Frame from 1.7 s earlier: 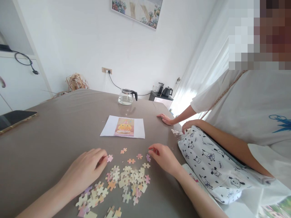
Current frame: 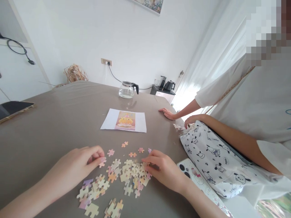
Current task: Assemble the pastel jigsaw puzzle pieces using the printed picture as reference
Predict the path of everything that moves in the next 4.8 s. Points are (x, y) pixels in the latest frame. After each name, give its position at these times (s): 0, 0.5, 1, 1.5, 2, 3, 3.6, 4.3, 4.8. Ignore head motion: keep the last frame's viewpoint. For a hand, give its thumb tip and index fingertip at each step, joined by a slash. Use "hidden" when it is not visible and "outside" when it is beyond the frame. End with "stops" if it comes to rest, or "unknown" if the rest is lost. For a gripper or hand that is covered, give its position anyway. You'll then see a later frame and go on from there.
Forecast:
left hand: (104, 157)/(100, 161) (113, 165)/(115, 162) (114, 201)/(119, 180) (111, 172)/(115, 171) (110, 163)/(114, 165) (114, 165)/(119, 169) (115, 162)/(117, 165) (109, 165)/(121, 166) (119, 168)/(123, 172)
right hand: (148, 166)/(140, 162) (147, 169)/(146, 170) (149, 163)/(146, 166) (162, 166)/(158, 168) (166, 176)/(165, 178) (131, 164)/(130, 163) (137, 146)/(134, 148) (134, 165)/(131, 167) (135, 165)/(134, 164)

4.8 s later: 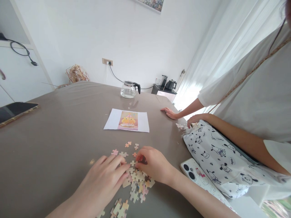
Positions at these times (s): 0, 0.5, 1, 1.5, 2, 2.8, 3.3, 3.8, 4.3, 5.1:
left hand: (124, 168)/(127, 171) (123, 163)/(122, 169) (123, 163)/(124, 166) (125, 176)/(128, 182) (126, 175)/(128, 185) (120, 181)/(122, 190) (127, 178)/(136, 177) (128, 179)/(134, 179) (114, 156)/(116, 155) (99, 151)/(94, 156)
right hand: (138, 165)/(138, 164) (140, 161)/(137, 165) (145, 157)/(141, 160) (144, 173)/(141, 174) (146, 161)/(144, 162) (150, 171)/(148, 174) (161, 202)/(163, 202) (146, 178)/(139, 175) (146, 176)/(143, 173) (159, 151)/(158, 157)

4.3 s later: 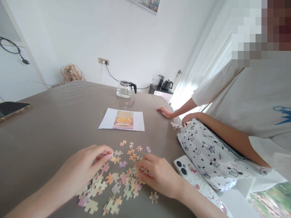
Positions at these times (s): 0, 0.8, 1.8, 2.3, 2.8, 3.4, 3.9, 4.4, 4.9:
left hand: (109, 155)/(111, 154) (93, 151)/(89, 155) (135, 190)/(137, 183) (128, 202)/(136, 196) (133, 209)/(131, 217) (131, 186)/(134, 195) (97, 155)/(93, 164) (89, 163)/(83, 170) (100, 176)/(94, 182)
right hand: (140, 173)/(138, 171) (154, 149)/(152, 155) (146, 172)/(143, 171) (147, 167)/(148, 173) (148, 196)/(147, 199) (150, 179)/(151, 182) (150, 181)/(148, 181) (147, 184)/(144, 185) (138, 189)/(137, 175)

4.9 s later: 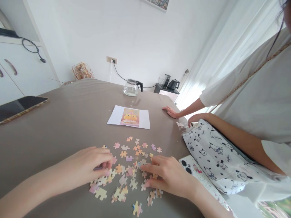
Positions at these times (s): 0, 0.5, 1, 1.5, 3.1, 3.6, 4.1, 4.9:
left hand: (109, 167)/(104, 172) (116, 159)/(115, 160) (110, 166)/(107, 165) (107, 155)/(103, 161) (87, 204)/outside (92, 194)/(95, 197) (87, 194)/(94, 199) (88, 186)/(88, 193)
right hand: (144, 183)/(143, 169) (141, 173)/(139, 158) (136, 167)/(134, 163) (124, 161)/(124, 165) (120, 209)/(117, 213) (121, 210)/(122, 213) (110, 200)/(113, 196) (115, 191)/(112, 187)

